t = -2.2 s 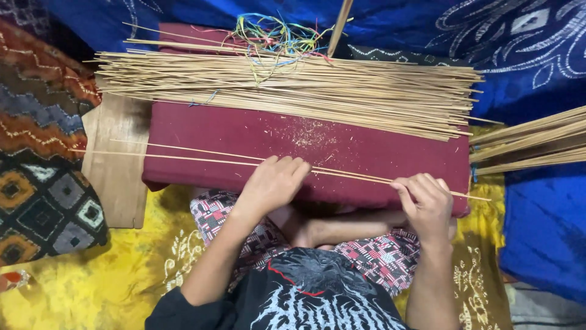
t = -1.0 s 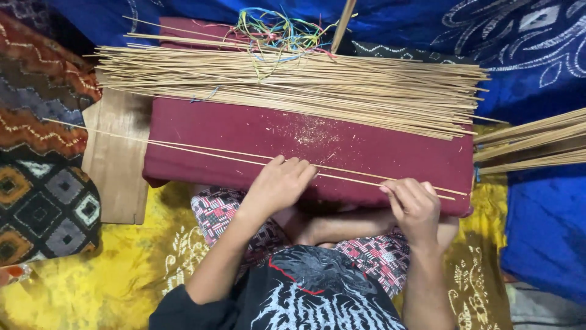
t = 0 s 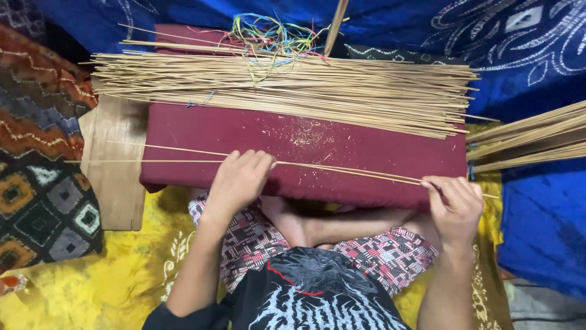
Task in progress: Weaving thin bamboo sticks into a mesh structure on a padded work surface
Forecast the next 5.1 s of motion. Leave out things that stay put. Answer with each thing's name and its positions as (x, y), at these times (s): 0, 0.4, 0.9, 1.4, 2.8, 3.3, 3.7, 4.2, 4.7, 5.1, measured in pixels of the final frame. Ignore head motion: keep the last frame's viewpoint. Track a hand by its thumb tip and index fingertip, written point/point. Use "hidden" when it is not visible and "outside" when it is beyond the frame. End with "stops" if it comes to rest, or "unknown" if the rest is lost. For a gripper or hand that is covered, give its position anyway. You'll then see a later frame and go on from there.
thin bamboo stick: (282, 163) (299, 166) (305, 169) (324, 172) (355, 173) (376, 178) (397, 182) (409, 186) (425, 195) (428, 196)
left hand: (273, 167)/(271, 162) (267, 168)/(267, 160) (269, 168)/(268, 167) (281, 168)/(283, 168) (274, 167)/(273, 161) (267, 170)/(265, 169) (265, 170)/(263, 169) (277, 170)/(276, 167) (293, 177)/(290, 175) (288, 177)/(285, 175)
right hand: (424, 184)/(423, 181) (429, 188)/(429, 184) (429, 184)/(429, 185) (393, 189)/(392, 189) (418, 186)/(417, 183) (422, 189)/(420, 185) (423, 188)/(420, 187) (419, 191)/(419, 189) (399, 192)/(394, 190) (400, 193)/(397, 193)

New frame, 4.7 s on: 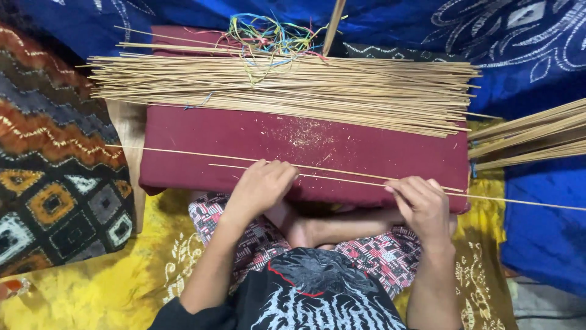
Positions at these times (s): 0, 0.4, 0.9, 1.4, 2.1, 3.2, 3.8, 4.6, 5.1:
thin bamboo stick: (423, 191) (426, 192) (431, 192) (437, 193) (432, 190) (307, 173) (317, 172) stops
left hand: (290, 176)/(288, 174) (285, 176)/(282, 174) (269, 175)/(268, 169) (271, 179)/(270, 171) (277, 178)/(273, 172) (265, 172)/(262, 166) (273, 170)/(271, 165) (270, 168)/(268, 164) (266, 167)/(265, 163)
right hand: (397, 188)/(393, 187) (399, 189)/(395, 189) (415, 194)/(411, 189) (422, 193)/(419, 186) (430, 193)/(427, 187) (431, 191)/(429, 190) (431, 191)/(430, 191) (440, 192)/(441, 192) (444, 191)/(441, 192)

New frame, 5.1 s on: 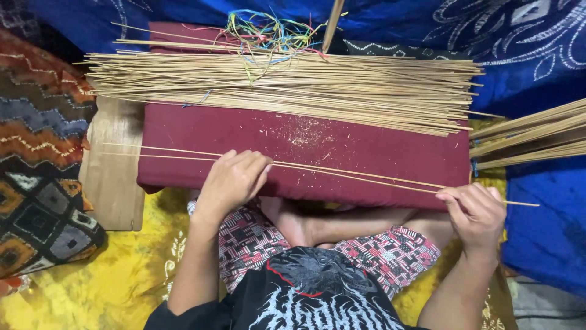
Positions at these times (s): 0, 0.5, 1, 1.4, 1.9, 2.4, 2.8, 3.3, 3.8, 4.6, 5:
thin bamboo stick: (320, 171) (332, 165) (326, 157) (316, 149) (305, 151) (302, 152) (300, 154) (288, 153) (270, 151) (263, 154) (258, 153)
left hand: (266, 165)/(265, 160) (257, 157)/(256, 155) (268, 151)/(266, 151) (267, 147)/(267, 145) (272, 149)/(271, 148) (278, 152)/(278, 151) (290, 156)/(288, 156) (286, 156)/(283, 157) (270, 154)/(267, 154) (277, 160)/(275, 158) (277, 158)/(275, 158)
right hand: (445, 191)/(442, 192) (444, 184)/(443, 186) (425, 171)/(424, 175) (415, 165)/(415, 168) (405, 167)/(405, 171) (406, 167)/(405, 170) (396, 170)/(396, 170) (393, 170)/(394, 166) (417, 171)/(416, 171) (409, 173)/(408, 173) (406, 172)/(406, 171)

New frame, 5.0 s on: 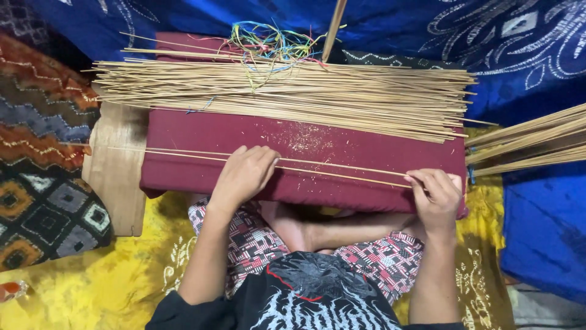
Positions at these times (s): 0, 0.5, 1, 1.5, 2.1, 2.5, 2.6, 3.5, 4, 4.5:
thin bamboo stick: (259, 158) (257, 157) (247, 155) (237, 151) (257, 158) (254, 153) (261, 151) (266, 157) (250, 151) (259, 151)
left hand: (278, 162)/(275, 162) (290, 166)/(290, 161) (301, 167)/(299, 163) (298, 164)/(296, 160) (276, 161)/(274, 160) (291, 162)/(291, 157) (279, 160)/(279, 157) (291, 163)/(287, 163) (294, 161)/(291, 158) (278, 157)/(276, 157)
right hand: (404, 177)/(405, 176) (399, 177)/(399, 176) (383, 177)/(382, 177) (386, 173)/(385, 174) (403, 177)/(401, 179) (407, 170)/(406, 172) (417, 170)/(414, 173) (405, 172)/(403, 174) (399, 172)/(398, 176) (413, 173)/(412, 176)

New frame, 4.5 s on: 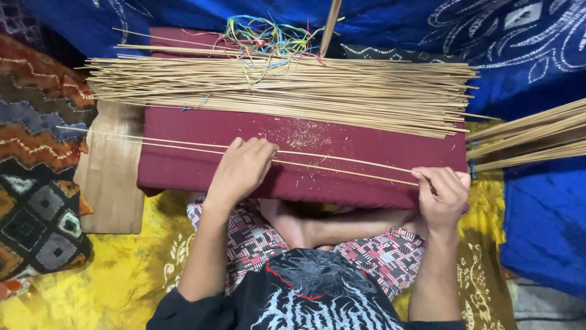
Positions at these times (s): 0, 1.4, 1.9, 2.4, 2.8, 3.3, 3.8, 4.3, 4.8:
thin bamboo stick: (256, 149) (244, 144) (211, 159) (193, 150) (201, 145) (189, 141) (269, 157) (282, 159) (283, 160)
left hand: (276, 155)/(274, 154) (294, 154)/(292, 152) (339, 174)/(339, 170) (322, 166)/(323, 163) (318, 167)/(317, 163) (339, 179)/(337, 173) (261, 159)/(263, 151) (275, 161)/(274, 153) (274, 162)/(273, 157)
right hand: (412, 170)/(411, 172) (401, 165)/(401, 168) (359, 171)/(358, 172) (370, 172)/(370, 171) (383, 174)/(381, 173) (360, 177)/(359, 176) (446, 183)/(443, 175) (381, 173)/(381, 169) (391, 168)/(390, 168)

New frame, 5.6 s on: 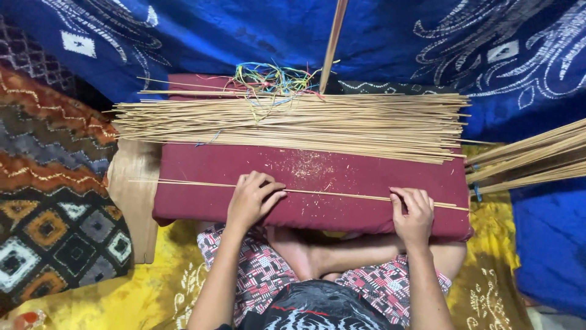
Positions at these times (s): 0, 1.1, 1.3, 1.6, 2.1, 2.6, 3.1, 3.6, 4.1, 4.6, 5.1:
thin bamboo stick: hidden hidden (306, 148) (222, 194) (204, 198) (229, 206) (252, 204) (272, 205) (261, 194) (278, 197) (309, 203)
left hand: (282, 192)/(282, 188) (268, 182)/(265, 185) (269, 186)/(274, 181) (335, 215)/(345, 212) (331, 225)/(332, 220) (313, 220)/(313, 216) (294, 213)/(294, 205) (300, 215)/(301, 207) (299, 201)/(296, 197) (281, 200)/(281, 197) (271, 204)/(270, 200)
right hand: (393, 194)/(390, 190) (410, 142)/(411, 142) (411, 171)/(409, 170) (368, 217)/(365, 215) (357, 227)/(353, 226) (377, 225)/(370, 222) (406, 224)/(401, 224) (398, 223)/(394, 224) (391, 214)/(387, 215) (403, 212)/(399, 215) (419, 215)/(418, 218)

